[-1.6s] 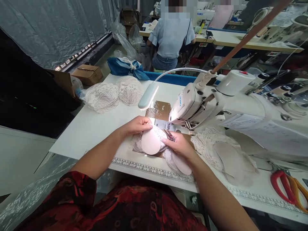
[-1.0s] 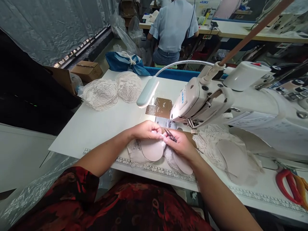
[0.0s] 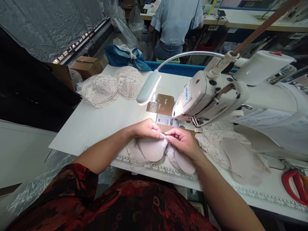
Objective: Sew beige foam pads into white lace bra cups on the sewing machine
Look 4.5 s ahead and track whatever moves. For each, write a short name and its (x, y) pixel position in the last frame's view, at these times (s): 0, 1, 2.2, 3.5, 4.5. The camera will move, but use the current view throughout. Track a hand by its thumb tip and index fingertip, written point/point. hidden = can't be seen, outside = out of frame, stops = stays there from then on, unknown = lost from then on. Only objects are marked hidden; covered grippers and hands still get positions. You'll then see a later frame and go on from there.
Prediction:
lace bra cup with beige pad: (150, 149) (153, 146) (154, 149) (153, 152) (131, 148)
lace bra cup with beige pad: (182, 160) (182, 160) (182, 160) (182, 160) (153, 161)
left hand: (165, 138)/(160, 139) (154, 135)/(152, 136) (167, 138)/(161, 141) (164, 140)/(154, 141) (129, 138)/(128, 141)

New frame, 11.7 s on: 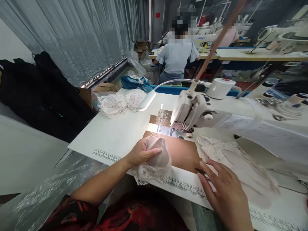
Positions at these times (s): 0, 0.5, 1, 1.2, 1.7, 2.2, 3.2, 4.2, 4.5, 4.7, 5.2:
black thread snips: (202, 173) (215, 178) stops
lace bra cup with beige pad: (155, 159) (162, 157) (182, 156) (164, 171) (165, 171) (151, 168) (152, 169) (153, 161) (153, 167) (155, 168) (154, 156)
lace bra cup with beige pad: hidden (139, 154) (124, 136) stops
left hand: (162, 149)/(157, 147) (142, 131)/(139, 140) (146, 163)/(150, 139) (155, 175)/(165, 167) (151, 190)/(167, 168) (150, 155)/(148, 162) (146, 152)/(139, 159) (146, 148)/(142, 156) (149, 154)/(146, 161) (141, 145)/(138, 153) unknown
right hand: (198, 173)/(197, 161) (167, 155)/(168, 157) (169, 171)/(168, 164) (156, 171)/(154, 170) (163, 163)/(163, 165) (168, 148)/(167, 147) (176, 142)/(169, 138) (159, 161)/(161, 166) (155, 160)/(156, 164) (160, 160)/(163, 166) (161, 156)/(161, 158)

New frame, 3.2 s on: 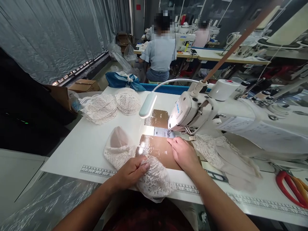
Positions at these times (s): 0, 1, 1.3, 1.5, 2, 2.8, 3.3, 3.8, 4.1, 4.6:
lace bra cup with beige pad: (155, 178) (156, 169) (157, 179) (160, 181) (156, 167) (158, 183) (158, 183) (165, 182) (167, 179) (158, 138)
left hand: (149, 163)/(142, 172) (149, 159)/(145, 168) (155, 166)/(151, 175) (144, 156)/(140, 165) unknown
right hand: (175, 145)/(168, 140) (166, 172)/(169, 176) (163, 172)/(163, 176) (169, 172)/(171, 177) (169, 167)/(168, 169) (164, 172)/(165, 179) (164, 169)/(165, 174) (169, 168)/(171, 175) (170, 164)/(172, 170) (184, 148)/(178, 148)

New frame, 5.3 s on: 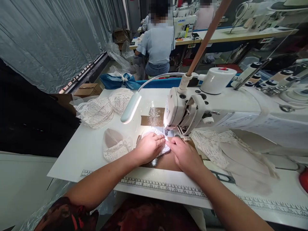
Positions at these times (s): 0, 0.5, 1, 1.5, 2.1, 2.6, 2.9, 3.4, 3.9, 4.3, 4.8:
lace bra cup with beige pad: (157, 140) (156, 134) (155, 129) (141, 135) (132, 139) (132, 139) (125, 141) (105, 142) stops
lace bra cup with beige pad: (116, 144) (116, 144) (116, 144) (116, 144) (90, 158) (151, 184) (152, 184) (153, 184) (155, 164) (154, 187) (152, 187)
left hand: (165, 145)/(166, 142) (162, 140)/(167, 136) (160, 138)/(164, 131) (145, 141)/(144, 132) (79, 149)/(82, 154) (139, 160)/(142, 157) (131, 154)/(131, 145) (145, 190)/(142, 189) (133, 162)/(134, 169) (147, 183)/(149, 156) (144, 172)/(145, 171)
right hand: (177, 148)/(166, 144) (174, 145)/(165, 141) (173, 146)/(164, 139) (171, 145)/(165, 139) (165, 152)/(163, 142) (155, 176)/(150, 165) unknown

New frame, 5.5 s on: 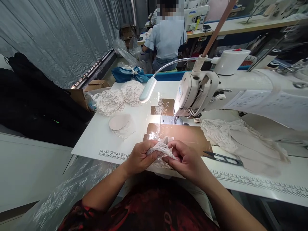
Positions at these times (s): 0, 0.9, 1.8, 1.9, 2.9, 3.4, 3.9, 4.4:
lace bra cup with beige pad: (161, 155) (168, 155) (160, 166) (161, 165) (164, 166) (133, 117) (162, 126) (163, 126)
left hand: (159, 154)/(160, 152) (154, 156)/(156, 152) (157, 166)/(158, 144) (163, 165)/(162, 154) (168, 152)/(168, 156) (141, 112)/(138, 119) (180, 137)/(177, 142) (174, 128)/(178, 127)
right hand: (164, 157)/(167, 154) (177, 146)/(182, 151) (165, 160)/(167, 160) (164, 158)/(165, 160) (169, 152)/(172, 154) (191, 141)/(189, 138) (182, 133)/(176, 136) (184, 134)/(174, 129)

